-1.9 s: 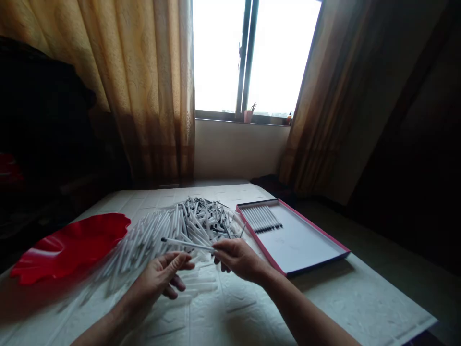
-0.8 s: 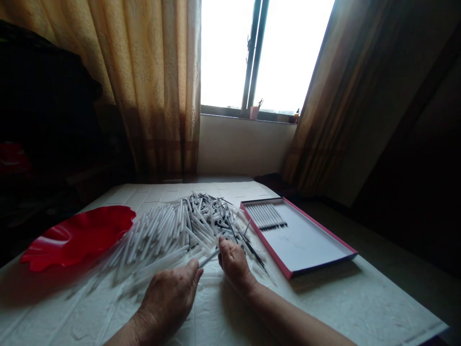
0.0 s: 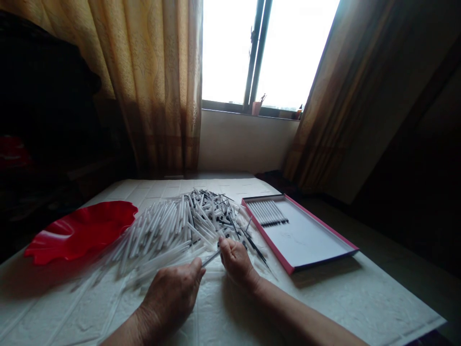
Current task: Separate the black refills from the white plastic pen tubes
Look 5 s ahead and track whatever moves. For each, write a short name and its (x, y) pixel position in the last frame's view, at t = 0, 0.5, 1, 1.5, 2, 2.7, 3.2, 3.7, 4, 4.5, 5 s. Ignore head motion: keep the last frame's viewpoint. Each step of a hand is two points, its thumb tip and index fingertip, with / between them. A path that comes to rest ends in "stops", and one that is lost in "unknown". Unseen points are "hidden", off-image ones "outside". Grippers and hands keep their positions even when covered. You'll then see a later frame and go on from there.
white plastic pen tube with black refill: (207, 260) (208, 245) (209, 244) (209, 247) (208, 247) (208, 254) (214, 265) (193, 257) (187, 266) (191, 272) (194, 278)
left hand: (201, 271)/(202, 278) (197, 257)/(192, 275) (198, 257)/(194, 274) (198, 259)/(199, 270) (202, 258)/(197, 272) (212, 264)/(196, 280) (209, 266)/(199, 293) (186, 270)/(179, 282) (180, 282)/(182, 287) unknown
right hand: (218, 235)/(226, 257) (231, 220)/(221, 244) (223, 221)/(217, 237) (224, 223)/(217, 239) (220, 226)/(219, 239) (220, 232)/(224, 251) (222, 233)/(238, 259) (254, 223)/(260, 248) (233, 260)/(237, 265) (228, 251)/(223, 251) (222, 270)/(220, 267)

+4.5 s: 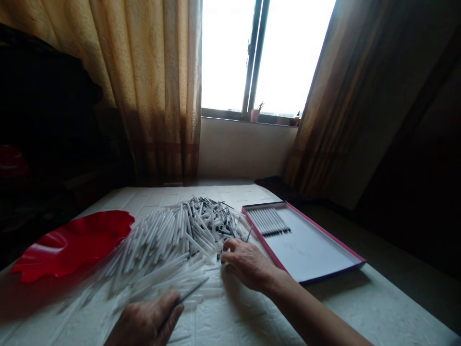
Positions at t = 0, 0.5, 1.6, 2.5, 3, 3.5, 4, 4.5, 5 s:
white plastic pen tube with black refill: (188, 290) (192, 298) (192, 313) (193, 292) (192, 297) (180, 296) (168, 295) (176, 293) (168, 285)
right hand: (228, 264)/(222, 265) (221, 287)/(220, 284) (213, 306)/(221, 324) (204, 288)/(201, 280) (208, 275)/(203, 283) (221, 278)/(215, 282) outside outside (188, 307)/(190, 292)

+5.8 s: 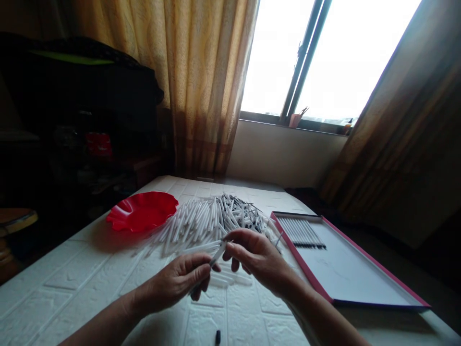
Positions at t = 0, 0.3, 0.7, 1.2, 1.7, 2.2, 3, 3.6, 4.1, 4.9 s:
white plastic pen tube with black refill: (215, 257) (208, 255) (215, 263) (225, 270) (225, 274) (227, 283) (231, 282) (230, 280) (223, 281) (235, 234)
small black pen cap: (218, 337) (220, 338) (240, 267) (243, 263) (240, 269) hidden hidden hidden hidden hidden
left hand: (214, 267)/(217, 276) (211, 263)/(211, 271) (214, 270)/(219, 276) (220, 280)/(226, 286) (216, 283)/(227, 280) (218, 292)/(228, 293) (217, 292)/(228, 293) (216, 290)/(226, 291) (217, 290)/(226, 284) (207, 268)/(203, 284)
right hand: (225, 249)/(222, 248) (227, 343)/(214, 338) (239, 273)/(236, 275) (244, 261)/(235, 263) (241, 270)/(231, 267) (238, 273)/(246, 301) (238, 271)/(250, 292) (239, 272)/(245, 288) (236, 273)/(237, 275) (251, 238)/(249, 243)

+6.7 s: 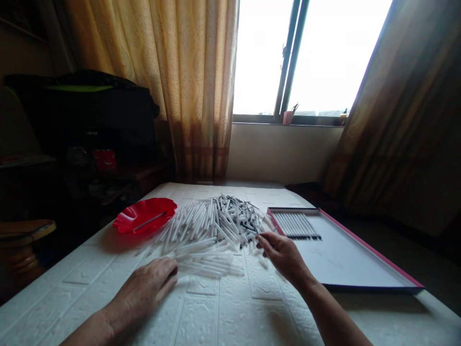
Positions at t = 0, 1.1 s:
left hand: (172, 277)/(176, 278) (228, 260)/(228, 265)

